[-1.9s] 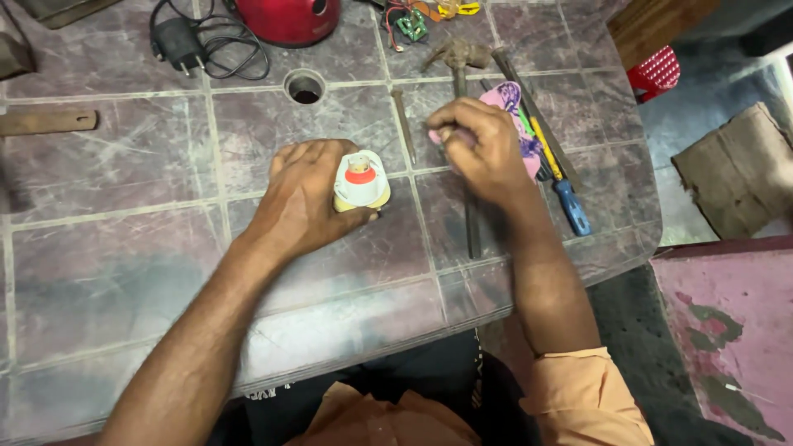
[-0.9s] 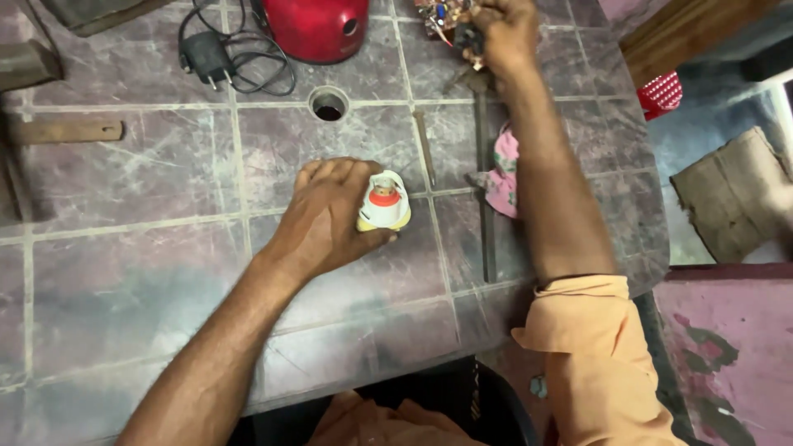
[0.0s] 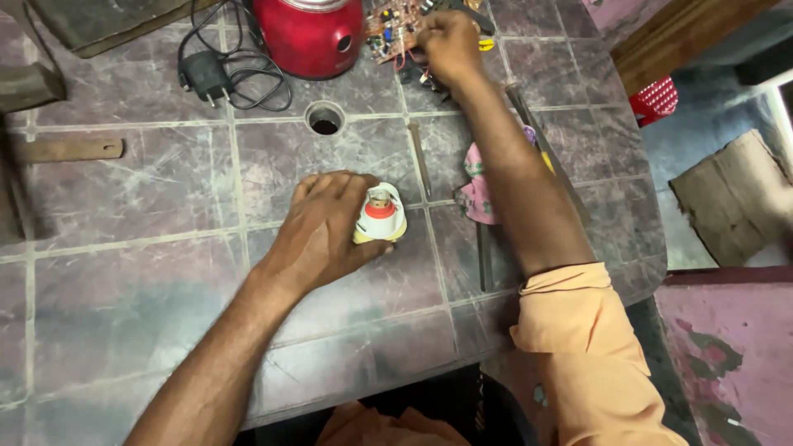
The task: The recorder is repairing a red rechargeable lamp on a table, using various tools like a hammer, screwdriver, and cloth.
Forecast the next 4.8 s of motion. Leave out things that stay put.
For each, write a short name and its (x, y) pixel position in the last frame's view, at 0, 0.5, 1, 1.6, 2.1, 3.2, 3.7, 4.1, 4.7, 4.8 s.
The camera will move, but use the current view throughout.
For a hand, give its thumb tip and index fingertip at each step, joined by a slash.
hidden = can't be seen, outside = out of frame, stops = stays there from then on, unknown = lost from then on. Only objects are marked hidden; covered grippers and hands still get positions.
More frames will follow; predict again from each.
white and red bulb holder: (380, 212) (381, 213) (380, 213) (381, 215) (379, 214) (411, 177) (444, 130) (434, 141) (399, 180) (429, 164)
yellow plastic base plate: (379, 234) (379, 237) (380, 235) (380, 236) (379, 236) (387, 178) (425, 132) (411, 137) (373, 172) (385, 170)
left hand: (385, 251)/(374, 184) (386, 253)/(376, 185) (386, 252)/(376, 186) (387, 253)/(377, 186) (386, 252)/(374, 187) (342, 230)/(324, 159) (348, 222)/(327, 162) (358, 221)/(338, 160) (377, 200)/(371, 154) (373, 196)/(368, 153)
right hand: (421, 31)/(415, 33) (415, 48)/(435, 23) (502, 36)/(500, 24) (496, 43)/(498, 49) (494, 45)/(498, 42) (392, 210)/(404, 145) (414, 154)/(447, 94) (402, 171)/(434, 106) (382, 205)/(411, 142) (407, 187)/(455, 120)

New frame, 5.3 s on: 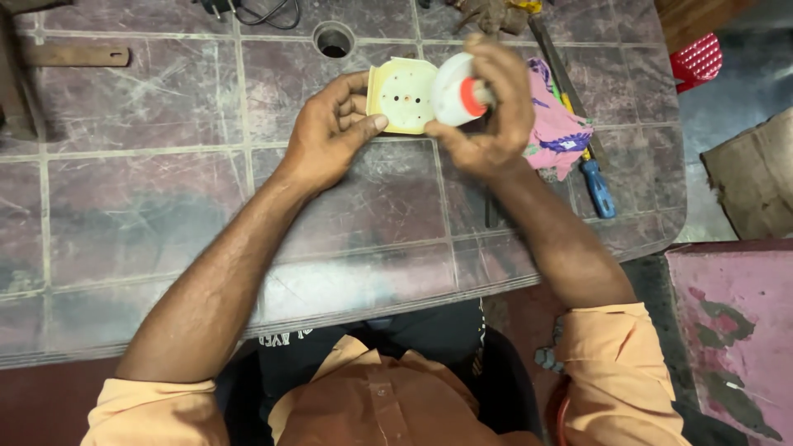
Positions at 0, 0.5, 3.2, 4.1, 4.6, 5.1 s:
red rechargeable lamp: hidden hidden outside (303, 25) (290, 37) (359, 11)
white and red bulb holder: (460, 93) (412, 112) (478, 75) stops
yellow plastic base plate: (403, 97) (382, 108) (462, 91) stops
black power cord with plug: (223, 6) (223, 6) (142, 37) stops
left hand: (381, 121)/(377, 78) (382, 124)/(378, 92) outside unknown
right hand: (420, 133)/(475, 59) (386, 156)/(400, 80) (546, 40)/outside (537, 25)/outside (637, 13)/(630, 25) outside

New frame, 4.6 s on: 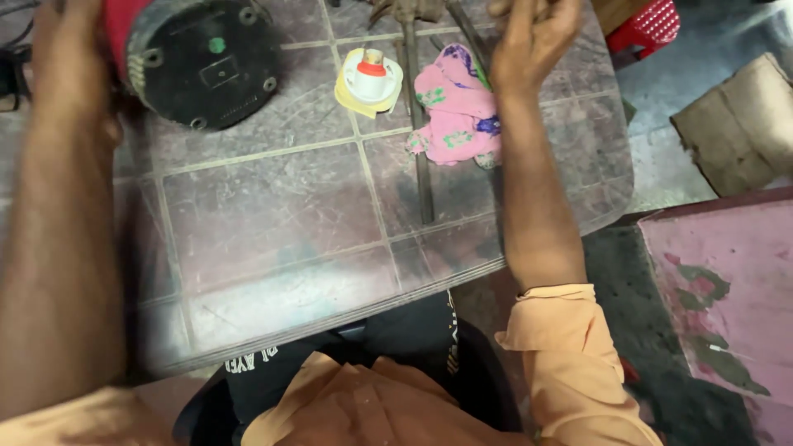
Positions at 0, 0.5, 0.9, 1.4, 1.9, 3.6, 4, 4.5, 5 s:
red rechargeable lamp: (186, 50) (248, 14) (245, 20) (250, 9) (251, 11) hidden (169, 38) (152, 39) (154, 34)
pink patterned cloth: (456, 109) (456, 109) (456, 109) (456, 90) (550, 40) (496, 44) stops
green-handled screwdriver: (481, 72) (481, 72) (481, 72) (481, 72) (481, 72) (347, 33) (297, 109) (242, 132) (240, 118)
left hand: outside (261, 115)/(181, 22) (256, 119)/(167, 19) (260, 116)/(178, 13) (263, 119)/(180, 13) unknown
right hand: outside (704, 1)/(698, 20) (554, 144)/(564, 132) (462, 128)/(463, 72) outside (378, 29)/outside (300, 89)/(298, 73) (267, 103)/(271, 77) (268, 98)/(263, 86)

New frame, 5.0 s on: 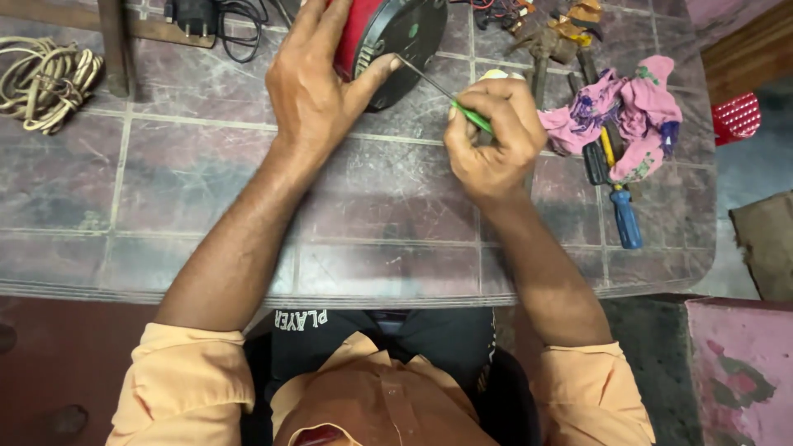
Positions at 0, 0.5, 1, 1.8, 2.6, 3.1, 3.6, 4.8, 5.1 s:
red rechargeable lamp: (378, 35) (380, 28) (378, 22) (384, 26) (387, 18) (386, 14) (387, 11) outside outside
green-handled screwdriver: (470, 115) (442, 104) (437, 82) (408, 61) (390, 49) (402, 61) (421, 77) (413, 61) (412, 61)
right hand: (455, 107)/(462, 96) (432, 94)/(436, 85) (422, 70)/(426, 69) (409, 82)/(415, 69) (406, 73)/(395, 44) (404, 61)/(392, 41) (423, 66)/(404, 41) (415, 65)/(410, 55) (415, 75)/(410, 52)

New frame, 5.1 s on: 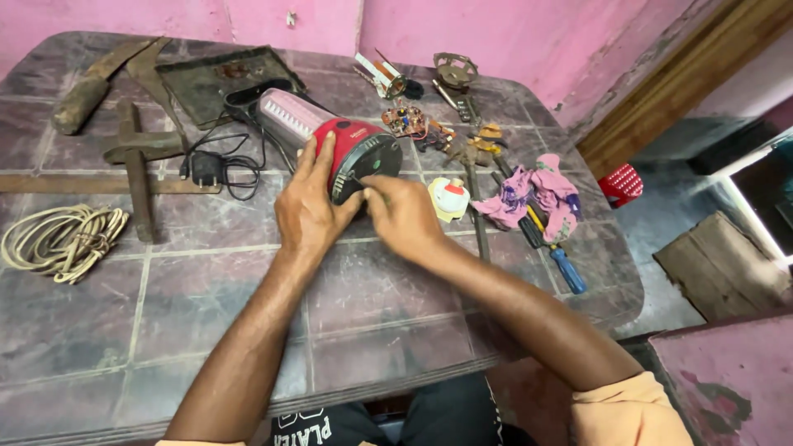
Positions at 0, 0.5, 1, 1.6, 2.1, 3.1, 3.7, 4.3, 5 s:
red rechargeable lamp: (322, 134) (317, 129) (317, 130) (320, 130) (320, 127) (347, 195) stops
green-handled screwdriver: (366, 188) (366, 188) (365, 188) (373, 190) (390, 212) (432, 266) (442, 257) (433, 260) (439, 265)
left hand: (362, 196)/(328, 132) (359, 191)/(325, 126) (365, 192)/(327, 127) (354, 191)/(325, 127) (360, 189)/(326, 127) (409, 268)/(386, 189) (410, 259)/(398, 180) (407, 254)/(390, 180) (406, 259)/(390, 182)
right hand: (370, 196)/(364, 182) (365, 191)/(356, 173) (360, 190)/(355, 171) (363, 192)/(353, 172) (368, 200)/(354, 171) (439, 275)/(413, 242) (428, 252)/(417, 241) (426, 259)/(418, 229) (425, 256)/(433, 259)

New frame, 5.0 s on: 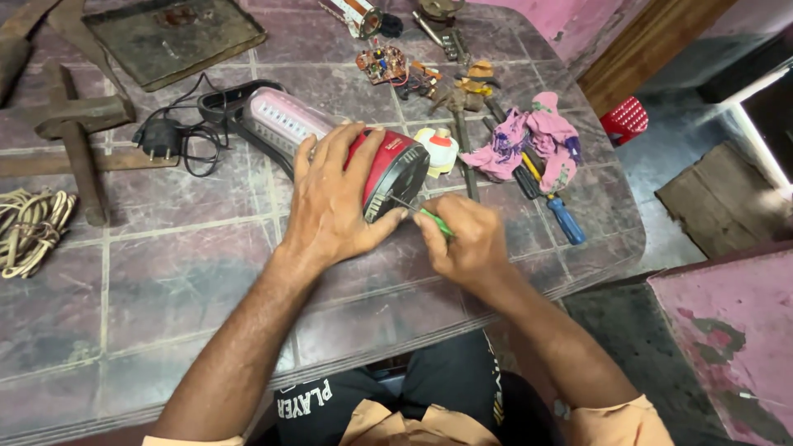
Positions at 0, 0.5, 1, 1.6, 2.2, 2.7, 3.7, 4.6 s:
red rechargeable lamp: (332, 144) (315, 144) (302, 128) stops
green-handled screwdriver: (435, 222) (422, 209) (404, 197) (408, 198) (408, 198) (408, 198) (408, 202) (415, 199)
left hand: (399, 217)/(375, 131) (386, 204)/(361, 125) (370, 187)/(340, 109) stops
right hand: (419, 213)/(429, 216) (407, 212)/(421, 205) (394, 194)/(403, 191) (395, 189)/(405, 191) (396, 188)/(404, 190) (389, 200)/(405, 185) (390, 195)/(401, 196) (398, 188)/(412, 196)

